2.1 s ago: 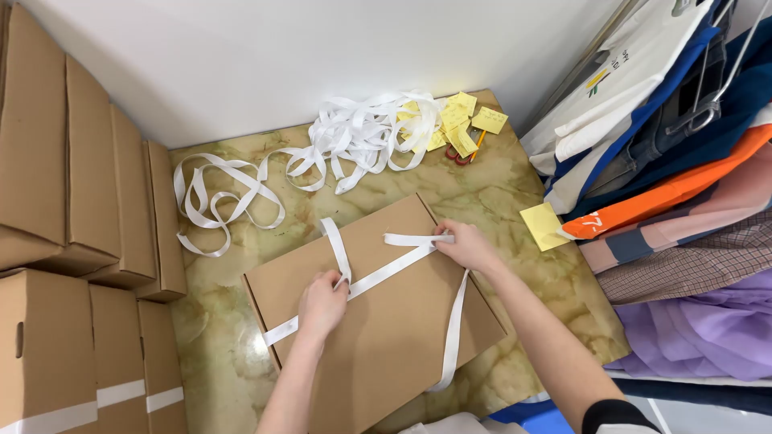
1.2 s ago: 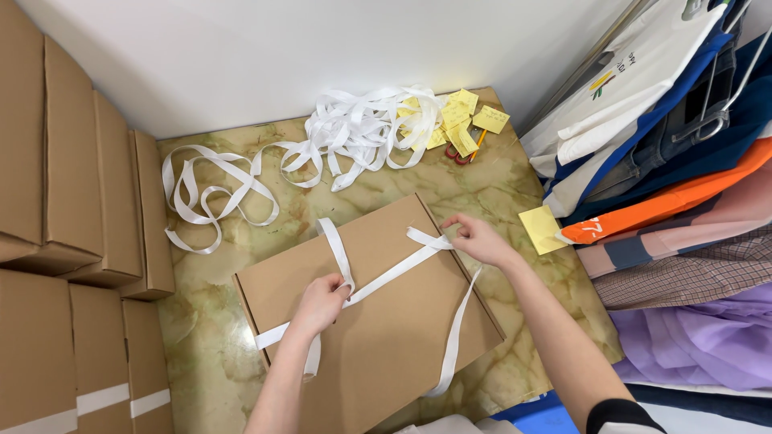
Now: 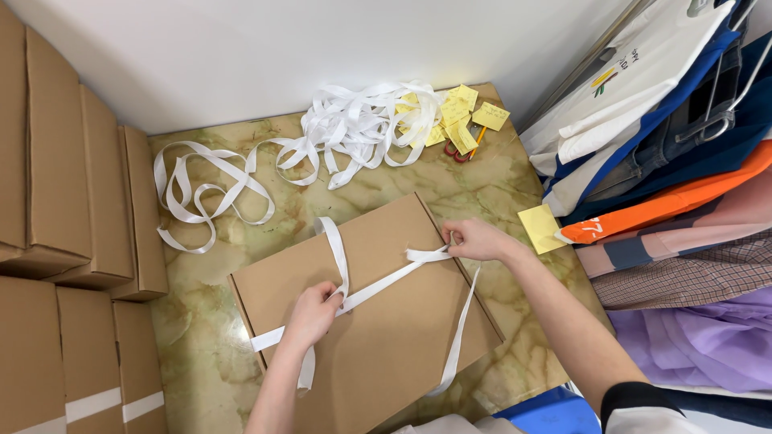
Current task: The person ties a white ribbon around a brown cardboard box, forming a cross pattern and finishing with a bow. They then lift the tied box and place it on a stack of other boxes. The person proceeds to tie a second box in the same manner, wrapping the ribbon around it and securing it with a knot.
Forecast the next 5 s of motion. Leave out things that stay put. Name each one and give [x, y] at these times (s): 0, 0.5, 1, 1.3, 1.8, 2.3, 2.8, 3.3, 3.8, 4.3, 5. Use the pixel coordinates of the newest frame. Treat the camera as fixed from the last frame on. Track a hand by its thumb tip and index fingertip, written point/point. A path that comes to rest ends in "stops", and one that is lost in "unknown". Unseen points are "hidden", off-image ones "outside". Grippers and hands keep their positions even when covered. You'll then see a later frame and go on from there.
brown cardboard box: [367, 316] [369, 318] [379, 325] [381, 327] stops
white ribbon: [351, 301] [352, 308] [362, 326] [361, 334] [358, 320] [370, 321] [374, 322] [379, 318] [368, 317] [374, 315] [368, 318]
left hand: [340, 300]/[340, 310] [341, 312]/[344, 323] [351, 325]/[355, 344] [353, 331]/[356, 351] [350, 320]/[352, 337] [367, 325]/[370, 347] [378, 348]/[382, 371] [389, 338]/[390, 360] [376, 285]/[378, 284] [345, 289]/[352, 286] [353, 327]/[348, 327]
right hand: [452, 250]/[448, 244] [457, 260]/[454, 254] [476, 285]/[476, 282] [480, 299]/[483, 295] [476, 287]/[475, 284] [461, 239]/[453, 231] [425, 224]/[418, 213] [423, 232]/[414, 222] [397, 318]/[385, 298] [377, 298]/[375, 296] [366, 279]/[365, 281]

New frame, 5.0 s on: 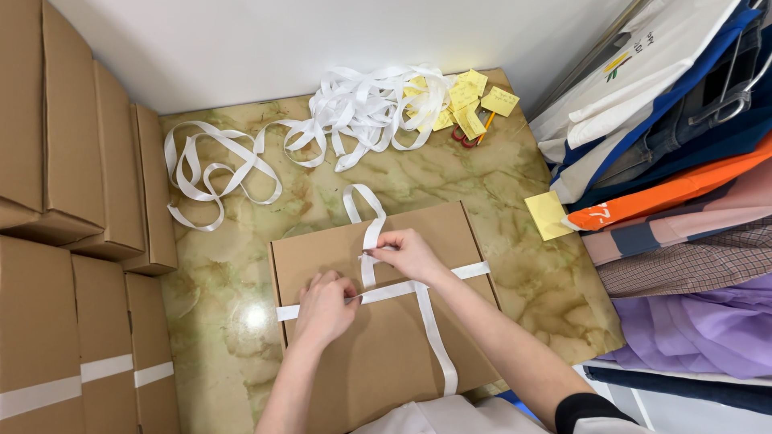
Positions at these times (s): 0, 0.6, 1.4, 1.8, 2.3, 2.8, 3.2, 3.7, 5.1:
white ribbon: [372, 293] [368, 295] [372, 298] [369, 307] [378, 303] [374, 313] [373, 318] [366, 318] [364, 308]
left hand: [356, 302]/[351, 302] [355, 303]/[353, 302] [378, 307]/[379, 313] [378, 332]/[379, 339] [387, 421]/[386, 430] outside outside outside outside
right hand: [370, 254]/[370, 256] [371, 298]/[374, 299] [376, 294]/[377, 301] [371, 297]/[373, 303] [392, 282]/[395, 284] [440, 290]/[430, 267] [432, 346]/[433, 347] [399, 343]/[393, 345] [383, 284]/[385, 285]

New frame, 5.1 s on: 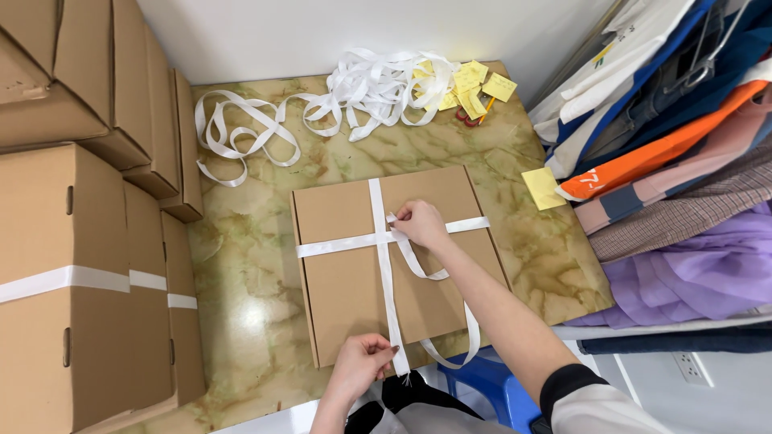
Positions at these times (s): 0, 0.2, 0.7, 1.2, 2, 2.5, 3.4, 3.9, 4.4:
white ribbon: [382, 237] [382, 238] [388, 234] [389, 230] [388, 228] [397, 222] [430, 229] [434, 224] [444, 215]
left hand: [396, 348]/[393, 358] [398, 348]/[395, 357] [396, 347]/[395, 356] [398, 344]/[395, 352] [408, 342]/[403, 352] [427, 308]/[426, 319] [414, 236]/[417, 239] [423, 225]/[425, 226] [417, 217]/[427, 222]
right hand: [397, 224]/[399, 224] [393, 212]/[395, 212] [378, 135]/[385, 136] [376, 116]/[384, 119] [373, 113]/[380, 116] [382, 142]/[384, 142] [413, 212]/[403, 213] [445, 222]/[433, 212] [455, 211]/[461, 214]

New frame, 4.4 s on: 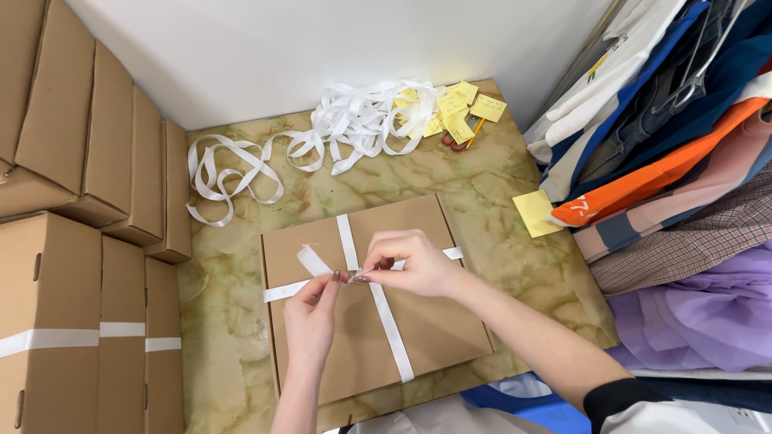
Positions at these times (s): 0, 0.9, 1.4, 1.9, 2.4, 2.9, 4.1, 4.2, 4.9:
white ribbon: [359, 277] [343, 285] [340, 278] [351, 272] [336, 274] [320, 274] [330, 282] stops
left hand: [337, 277]/[351, 280] [305, 300]/[298, 288] [307, 303]/[291, 293] [349, 286]/[337, 279] [344, 287]/[342, 288] [323, 278]/[334, 283] [318, 277]/[328, 287] [322, 274]/[333, 283] [327, 287]/[317, 295]
right hand: [362, 277]/[368, 280] [339, 294]/[343, 297] [343, 292]/[347, 296] [360, 280]/[362, 284] [332, 274]/[332, 275] [303, 266]/[302, 269] [343, 279]/[336, 279] [345, 292]/[329, 282] [341, 288]/[321, 282]

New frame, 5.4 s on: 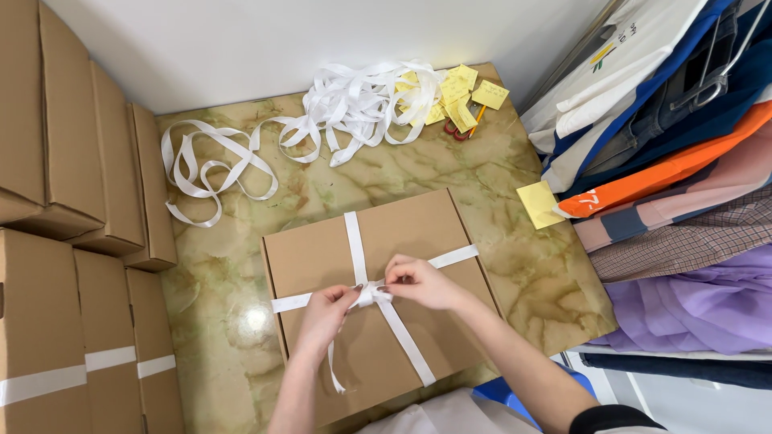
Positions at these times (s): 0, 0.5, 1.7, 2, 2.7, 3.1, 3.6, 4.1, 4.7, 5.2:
left hand: [360, 290]/[354, 310] [343, 307]/[345, 311] [342, 304]/[331, 322] [349, 300]/[348, 316] [350, 309]/[352, 282] [352, 291]/[360, 272] [370, 285]/[378, 281] [367, 280]/[375, 285] [371, 278]/[381, 286] [362, 273]/[378, 280]
right hand: [386, 289]/[392, 294] [427, 262]/[431, 268] [376, 287]/[371, 270] [362, 305]/[350, 293] [369, 292]/[367, 297] [364, 287]/[361, 290] [368, 280]/[368, 285] [405, 276]/[400, 265] [386, 265]/[392, 264] [379, 252]/[377, 262]

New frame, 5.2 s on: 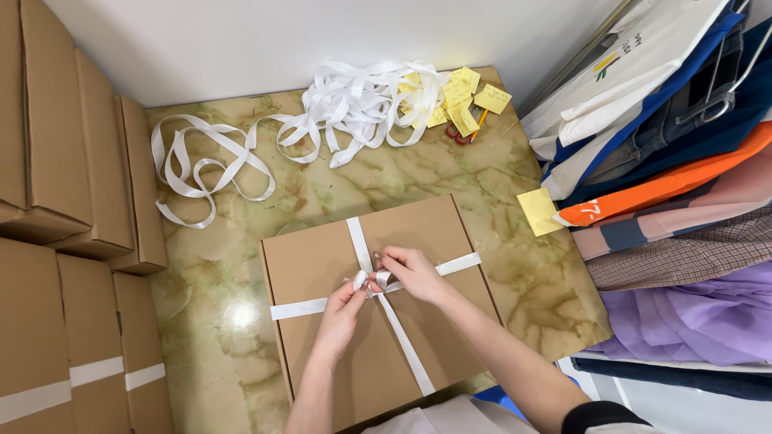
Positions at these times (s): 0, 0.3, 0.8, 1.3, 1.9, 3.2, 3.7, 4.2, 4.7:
left hand: [366, 284]/[383, 292] [371, 284]/[385, 294] [365, 286]/[380, 293] [352, 281]/[362, 301] [353, 290]/[350, 308] [368, 285]/[373, 276] [369, 287]/[364, 292] [370, 293]/[367, 295] [370, 305]/[363, 304]
right hand: [383, 261]/[380, 271] [391, 260]/[382, 275] [381, 277]/[365, 276] [379, 273]/[380, 286] [385, 281]/[387, 295] [375, 300]/[376, 290] [381, 288]/[380, 278] [379, 281]/[375, 282] [379, 281]/[378, 288]

